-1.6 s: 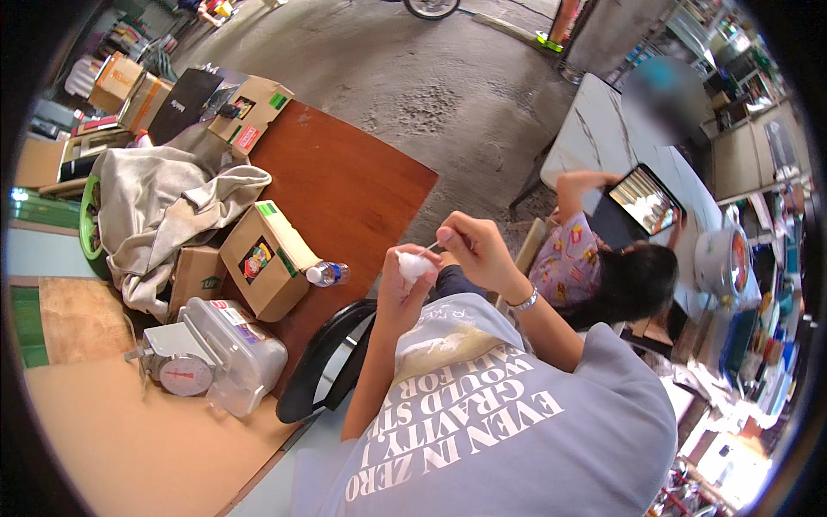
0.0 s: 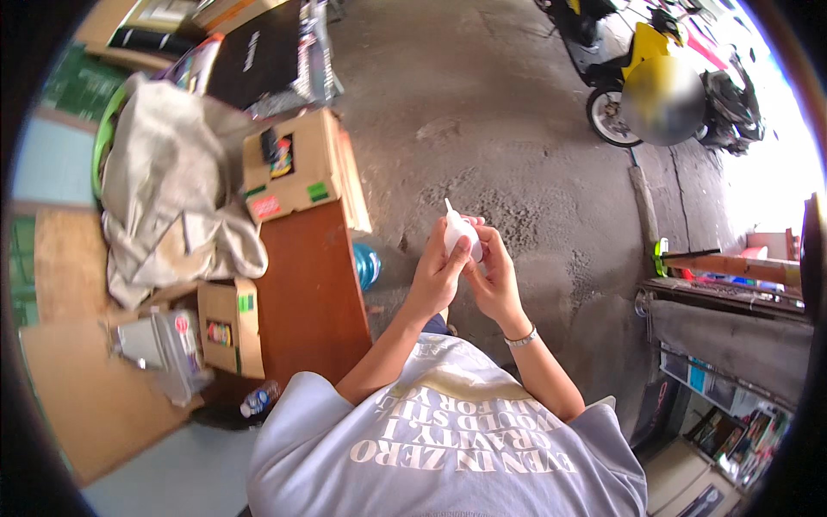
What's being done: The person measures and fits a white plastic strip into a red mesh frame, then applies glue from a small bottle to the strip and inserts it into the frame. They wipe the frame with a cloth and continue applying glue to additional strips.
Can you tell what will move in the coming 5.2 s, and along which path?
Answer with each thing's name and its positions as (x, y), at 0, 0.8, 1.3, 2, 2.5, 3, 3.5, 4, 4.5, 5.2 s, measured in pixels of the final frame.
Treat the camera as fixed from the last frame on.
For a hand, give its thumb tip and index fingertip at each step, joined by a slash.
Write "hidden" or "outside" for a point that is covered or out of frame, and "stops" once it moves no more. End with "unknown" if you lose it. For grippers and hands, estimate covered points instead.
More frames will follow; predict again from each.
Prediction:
small translucent glue bottle: (460, 235) (548, 20) outside outside outside outside outside outside outside outside
left hand: (466, 238)/(472, 223) (553, 11)/(555, 15) outside unknown
right hand: (460, 257)/(467, 232) (544, 27)/(549, 24) outside outside outside outside outside outside outside outside

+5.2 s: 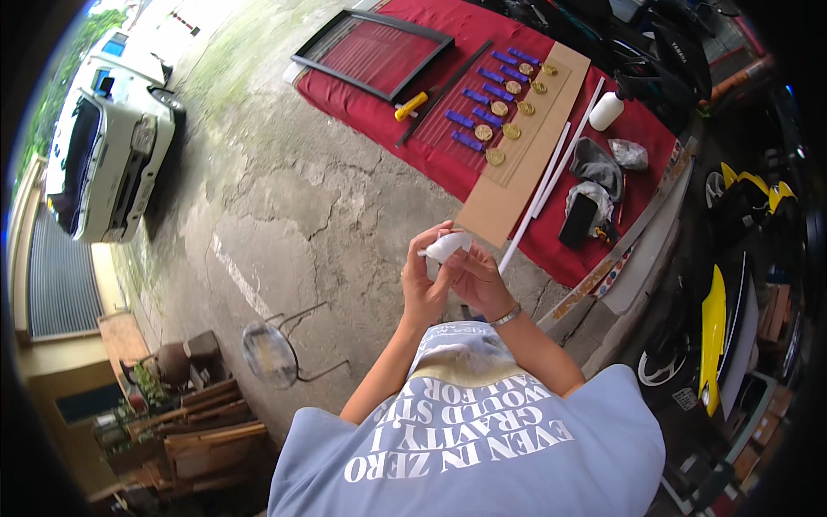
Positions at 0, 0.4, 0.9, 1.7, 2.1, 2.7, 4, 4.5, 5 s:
small translucent glue bottle: (448, 247) (436, 176) (474, 130) (478, 61) (461, 19) (446, 8) stops
black and white plastic strip: (446, 92) (446, 92) (446, 92) (468, 42) (483, 23) (478, 19) (468, 10) (464, 8) (460, 5)
left hand: (458, 257)/(445, 232) (411, 187)/(411, 149) (411, 153)/(407, 138) (410, 70)/(438, 67) (421, 27)/(460, 23) (425, 20)/(454, 17) stops
right hand: (464, 249)/(447, 233) (453, 177)/(436, 166) (487, 129)/(477, 121) (490, 62)/(488, 55) (470, 17)/(472, 14) (450, 3)/(461, 0) outside outside outside

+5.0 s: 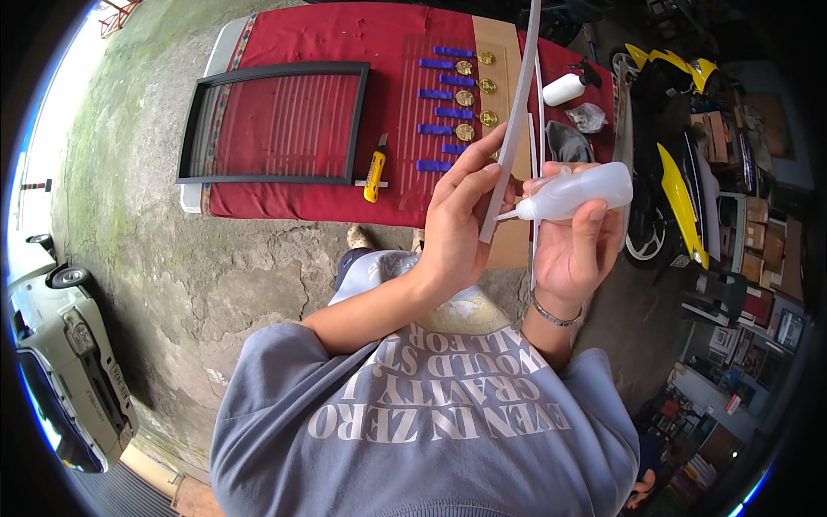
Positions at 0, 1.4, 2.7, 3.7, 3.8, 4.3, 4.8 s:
small translucent glue bottle: (578, 193) (540, 183) (489, 198) (506, 188) (510, 197) (513, 222) (517, 224)
black and white plastic strip: (518, 114) (382, 123) (398, 125) stops
left hand: (494, 166)/(503, 126) (382, 198)/(383, 188) (505, 222)/(506, 182) (542, 199)/(517, 195) (544, 206)/(521, 196) (534, 225)/(515, 207) (536, 229)/(520, 210)
right hand: (599, 207)/(583, 162) (553, 188)/(540, 167) (509, 189)/(480, 179) (572, 192)/(575, 169) (569, 192)/(574, 165) (558, 204)/(574, 193) (557, 207)/(574, 203)

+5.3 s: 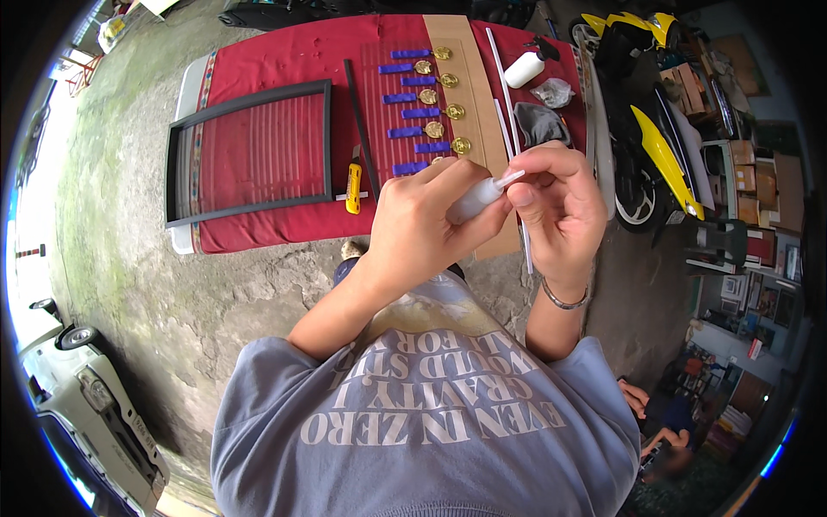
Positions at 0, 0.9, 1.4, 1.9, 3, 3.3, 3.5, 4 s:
small translucent glue bottle: (476, 199) (423, 252) (395, 292) (427, 334) (546, 496) (555, 508) (553, 513) (563, 513)
left hand: (499, 207)/(479, 186) (431, 261)/(425, 245) (408, 295)/(401, 285) (443, 351)/(442, 333) (536, 497)/(546, 492) (547, 510)/(550, 508) (550, 514)/(547, 514) outside/(562, 515)
right hand: (511, 187)/(519, 160) (445, 250)/(454, 248) (387, 384)/(402, 386) (467, 488)/(484, 483) (543, 506)/(544, 509) (551, 516)/outside outside outside

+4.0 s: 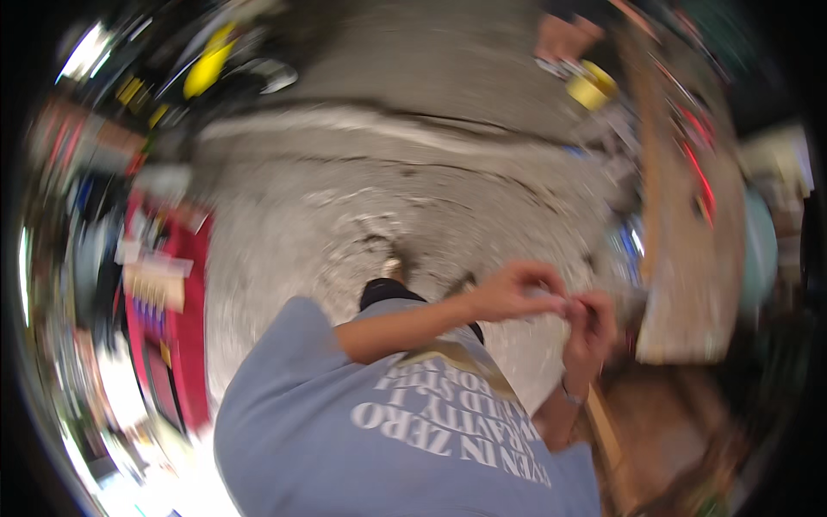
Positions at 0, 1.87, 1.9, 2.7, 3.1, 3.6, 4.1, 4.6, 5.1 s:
small translucent glue bottle: (543, 300) (186, 347) (186, 348) (187, 316) (191, 299) stops
yellow utility knife: hidden (167, 344) (167, 344) (153, 307) (179, 284) stops
left hand: (558, 308)/(561, 299) (181, 341)/(185, 340) (181, 341)/(184, 339) (181, 309)/(186, 308) (188, 294)/(192, 294) stops
right hand: (577, 303)/(578, 297) (170, 347)/(166, 340) (171, 347)/(167, 339) (157, 308)/(158, 303) (184, 282)/(179, 281) (187, 284)/(182, 284) stops

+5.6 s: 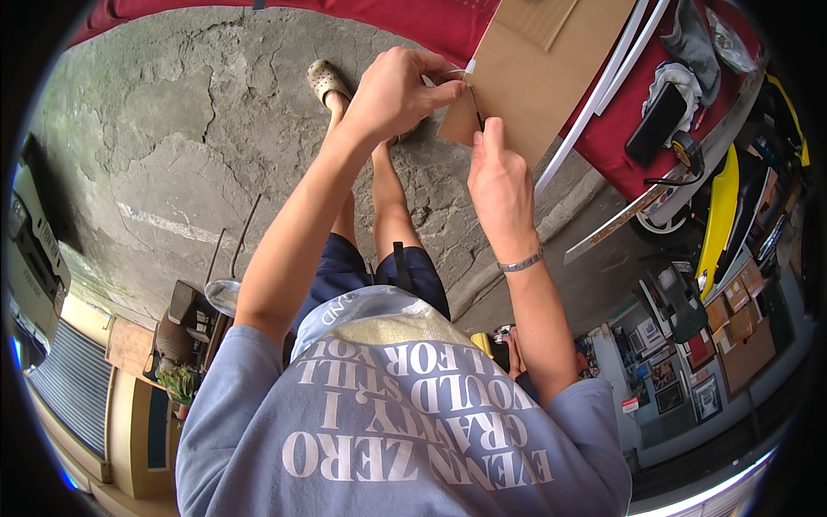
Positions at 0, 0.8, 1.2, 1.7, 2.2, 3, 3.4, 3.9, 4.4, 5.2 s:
small translucent glue bottle: (430, 80) (426, 87) (404, 109) (349, 160) (313, 206) (420, 434) (544, 346) (517, 334) (429, 287) (314, 281)
yellow utility knife: (481, 124) (523, 162) (581, 137) (609, 127) (605, 147) stops
left hand: (462, 87)/(452, 74) (456, 90)/(450, 80) (410, 104)/(424, 58) (265, 187)/(350, 86) (223, 249)/(297, 124) outside/(520, 367) (352, 243)/(382, 194) (520, 355)/(552, 308) (473, 319)/(481, 284) (353, 292)/(359, 262)
right hand: (477, 138)/(489, 139) (507, 154)/(518, 149) (568, 133)/(587, 125) (592, 133)/(630, 129) (613, 120)/(616, 110) (465, 399)/(388, 318) (554, 361)/(546, 320) (540, 344)/(526, 297) (467, 290)/(437, 256) (526, 182)/(514, 184)

